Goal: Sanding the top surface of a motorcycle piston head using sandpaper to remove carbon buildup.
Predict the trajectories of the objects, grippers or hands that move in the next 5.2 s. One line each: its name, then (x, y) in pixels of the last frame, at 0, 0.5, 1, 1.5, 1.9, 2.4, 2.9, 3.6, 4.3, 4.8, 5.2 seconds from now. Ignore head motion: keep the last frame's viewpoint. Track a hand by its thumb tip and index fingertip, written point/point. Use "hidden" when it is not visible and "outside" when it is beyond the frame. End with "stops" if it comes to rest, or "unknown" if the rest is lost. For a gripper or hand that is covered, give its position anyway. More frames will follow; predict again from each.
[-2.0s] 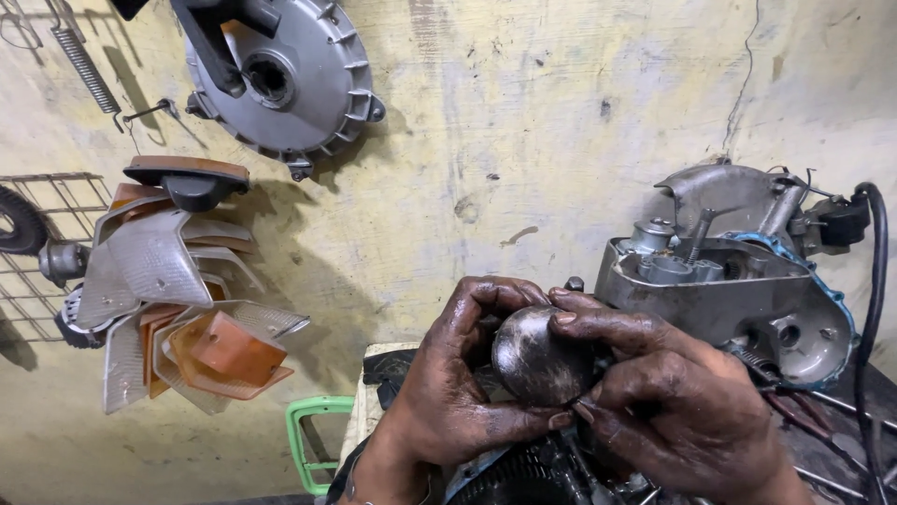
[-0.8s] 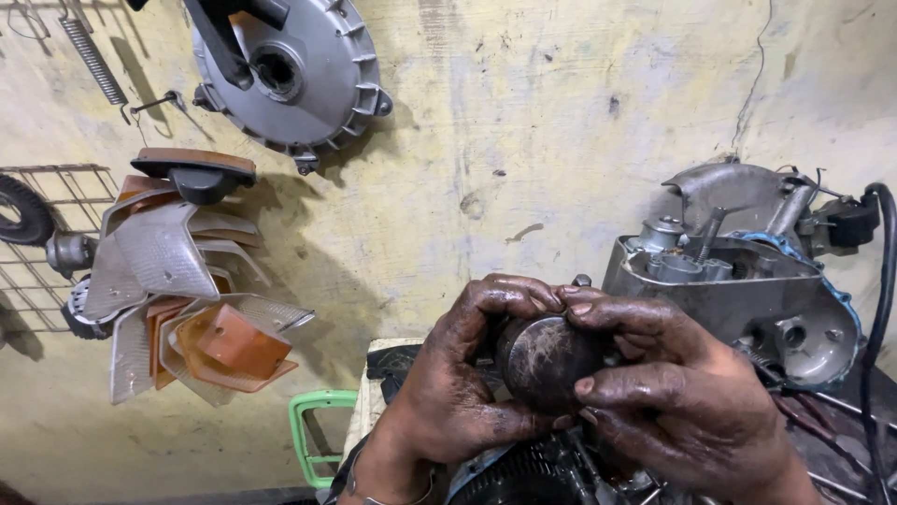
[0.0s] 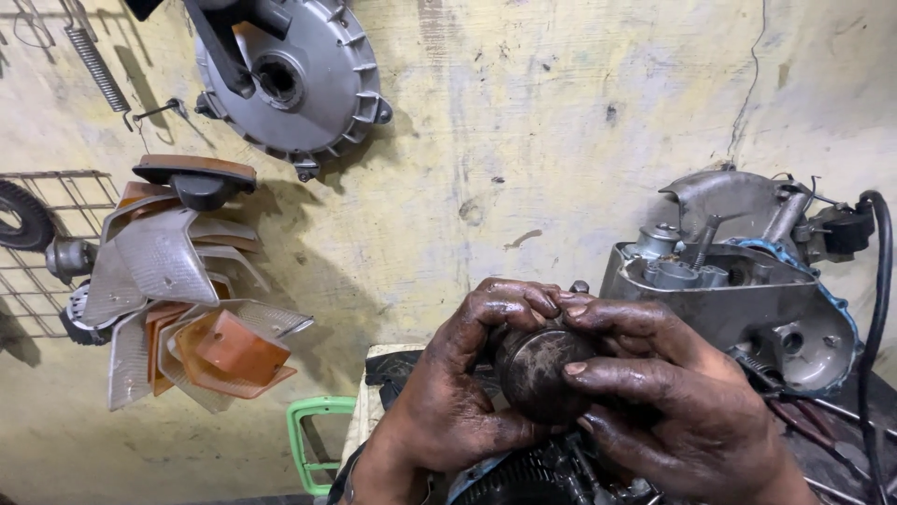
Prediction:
dark domed metal piston: (549, 373) (554, 377) (551, 377) (546, 380) (538, 389) (535, 390) (533, 388) (529, 384) (535, 399) stops
left hand: (562, 414)/(538, 327) (560, 407)/(552, 337) (557, 415)/(539, 330) (555, 426)/(535, 337) (542, 442)/(534, 336) (533, 442)/(533, 334) (534, 450)/(535, 332) (535, 449)/(528, 328) (535, 460)/(538, 348) (540, 460)/(542, 344) (534, 463)/(541, 341)
right hand: (588, 413)/(571, 375) (594, 434)/(533, 416) (584, 432)/(566, 433) (587, 425)/(596, 423) (584, 439)/(589, 353) (580, 431)/(601, 419) (570, 450)/(567, 322) (586, 442)/(574, 437) (582, 448)/(599, 393) stops

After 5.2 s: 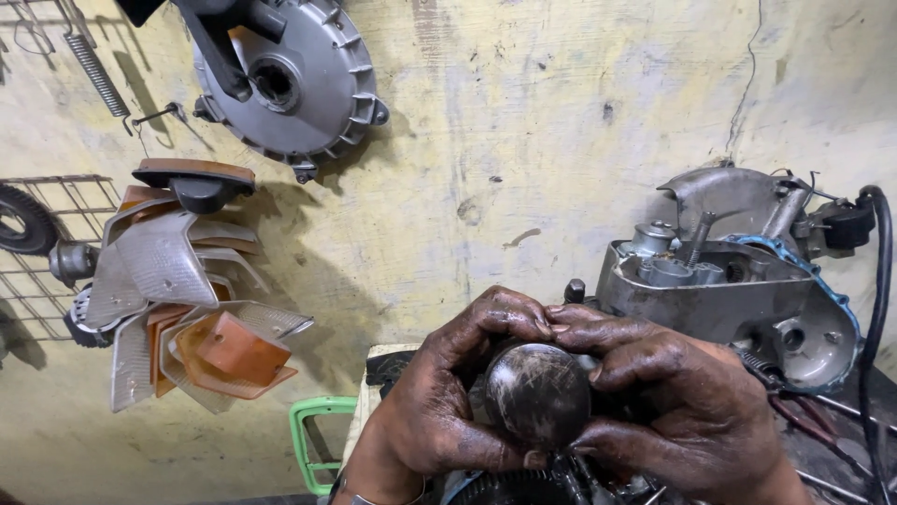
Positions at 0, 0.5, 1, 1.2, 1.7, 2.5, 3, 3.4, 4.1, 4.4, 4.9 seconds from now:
dark domed metal piston: (537, 394) (538, 394) (536, 393) (536, 393) (539, 393) (540, 392) (544, 377) (544, 376) (546, 356) stops
left hand: (534, 461)/(540, 338) (539, 460)/(543, 339) (536, 459)/(539, 339) (535, 458)/(541, 339) (539, 458)/(540, 339) (543, 456)/(545, 339) (544, 444)/(550, 326) (545, 438)/(546, 322) (559, 425)/(547, 300) stops
right hand: (587, 444)/(600, 384) (588, 445)/(600, 387) (586, 443)/(599, 382) (586, 440)/(598, 386) (586, 441)/(600, 388) (590, 439)/(602, 381) (592, 426)/(592, 390) (590, 416)/(589, 403) (581, 416)/(578, 397) (583, 413)/(586, 402) (579, 418)/(567, 411)

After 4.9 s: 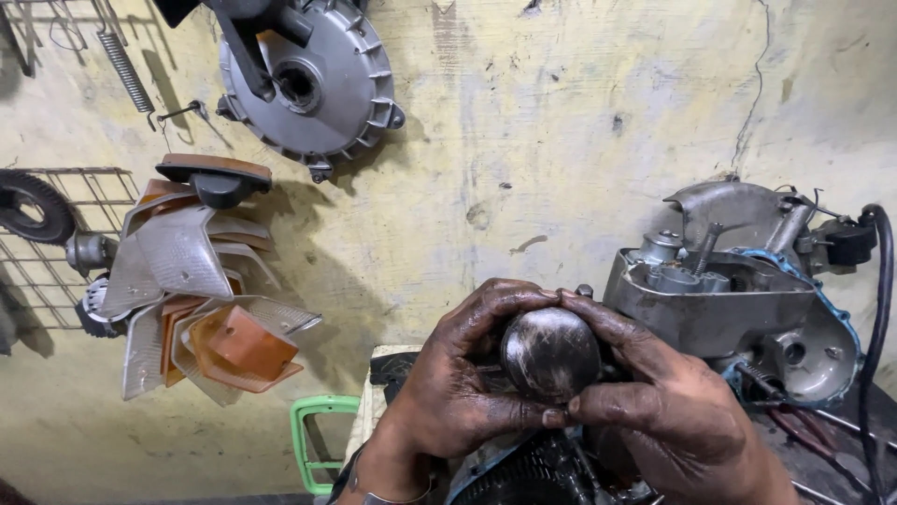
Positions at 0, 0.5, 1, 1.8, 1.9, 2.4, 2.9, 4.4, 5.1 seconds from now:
dark domed metal piston: (551, 355) (551, 356) (546, 357) (546, 364) (546, 364) (546, 365) (546, 367) (544, 380) (536, 387)
left hand: (565, 417)/(553, 303) (567, 419)/(556, 303) (574, 413)/(565, 302) (567, 419)/(573, 311) (568, 419)/(573, 311) (569, 427)/(572, 310) (568, 430)/(580, 314) (552, 439)/(554, 333) (534, 448)/(548, 339)
right hand: (583, 418)/(571, 411) (593, 407)/(587, 378) (597, 420)/(561, 418) (594, 420)/(557, 400) (588, 426)/(567, 426) (585, 417)/(557, 381) (585, 417)/(555, 378) (583, 425)/(610, 389) (582, 428)/(600, 397)

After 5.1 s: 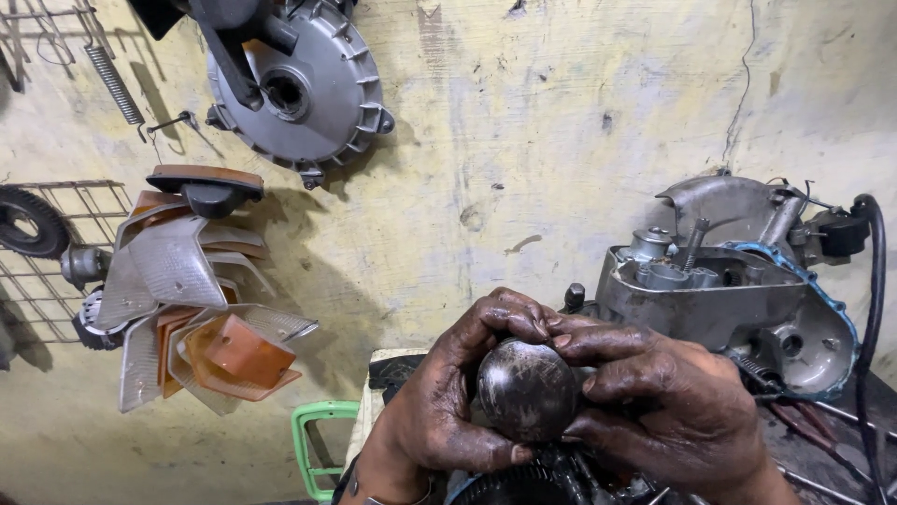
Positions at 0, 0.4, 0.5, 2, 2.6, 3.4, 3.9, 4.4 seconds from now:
right hand: (575, 428)/(591, 397) (573, 433)/(588, 400) (571, 430)/(589, 398) (570, 427)/(572, 386) stops

